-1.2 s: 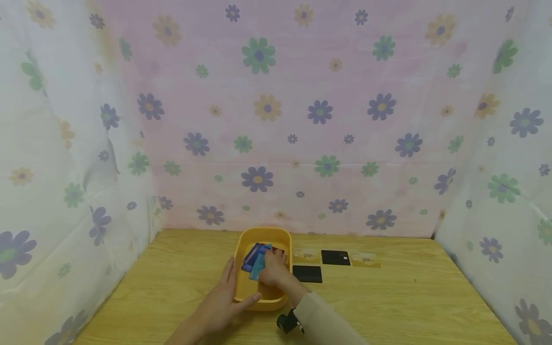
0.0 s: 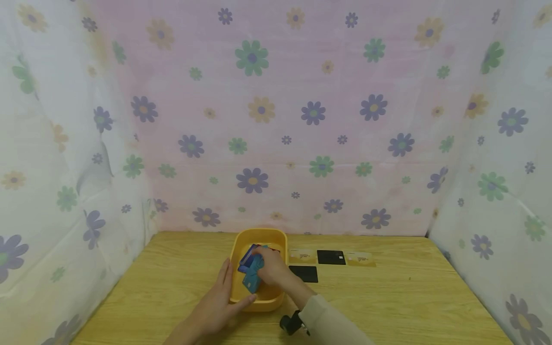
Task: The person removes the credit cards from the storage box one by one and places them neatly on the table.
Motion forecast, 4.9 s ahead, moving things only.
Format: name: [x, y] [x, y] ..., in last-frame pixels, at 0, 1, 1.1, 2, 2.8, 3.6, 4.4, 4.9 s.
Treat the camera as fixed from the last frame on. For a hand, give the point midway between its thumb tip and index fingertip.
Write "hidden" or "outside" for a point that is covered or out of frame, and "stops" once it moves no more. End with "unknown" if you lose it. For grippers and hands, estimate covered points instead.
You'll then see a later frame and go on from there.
light blue VIP card: [254, 274] [260, 270] [261, 269] [282, 261] [290, 262] [307, 261] [333, 270] [337, 274]
right hand: [251, 264] [257, 260] [258, 259] [281, 254] [290, 257] [309, 257] [333, 266] [337, 270]

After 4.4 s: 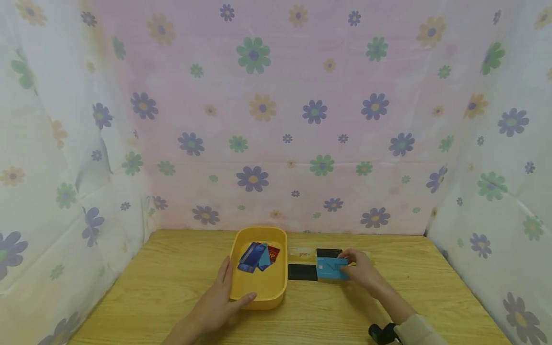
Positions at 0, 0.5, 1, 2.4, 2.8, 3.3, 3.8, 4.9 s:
right hand: [333, 264] [337, 268] [333, 270] [331, 269] [331, 270] [330, 268] [309, 263] [251, 261]

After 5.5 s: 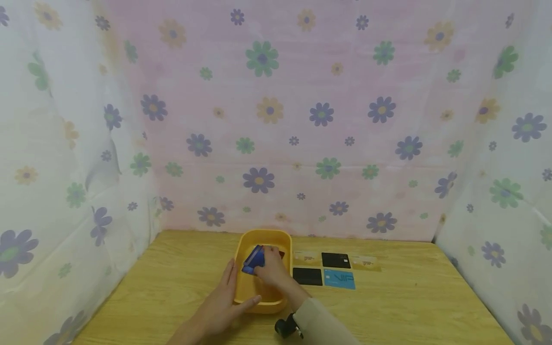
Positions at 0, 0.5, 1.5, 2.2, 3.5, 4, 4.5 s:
dark blue striped card: [256, 258] [256, 258] [255, 260] [254, 264] [255, 270] [267, 271] [279, 276]
right hand: [253, 258] [256, 257] [255, 258] [252, 255] [252, 257] [262, 257] [273, 261]

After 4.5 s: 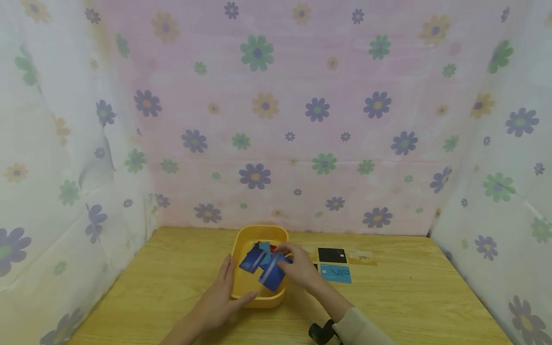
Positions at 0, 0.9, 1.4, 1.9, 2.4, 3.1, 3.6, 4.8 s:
dark blue striped card: [275, 272] [283, 275] [291, 273] [308, 268] [336, 268] [368, 272] stops
right hand: [270, 257] [286, 263] [295, 265] [314, 261] [340, 261] [370, 265] [372, 267] [366, 269]

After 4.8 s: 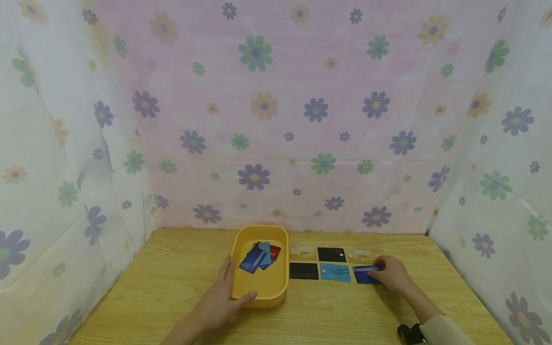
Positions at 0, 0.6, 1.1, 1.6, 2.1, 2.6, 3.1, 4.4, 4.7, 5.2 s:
right hand: [365, 268] [365, 268] [365, 269] [364, 269] [356, 263] [327, 260] [299, 259] [257, 266] [249, 263] [249, 254]

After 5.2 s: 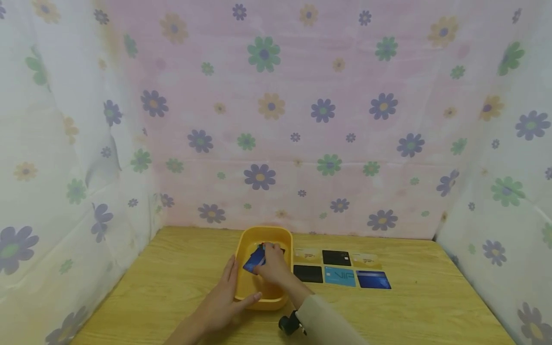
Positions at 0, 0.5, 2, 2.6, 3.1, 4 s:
dark blue striped card: [256, 261] [256, 259] [255, 262] [258, 257] [268, 257] [286, 262]
right hand: [253, 255] [252, 257] [251, 252] [253, 247] [263, 247] [282, 250]

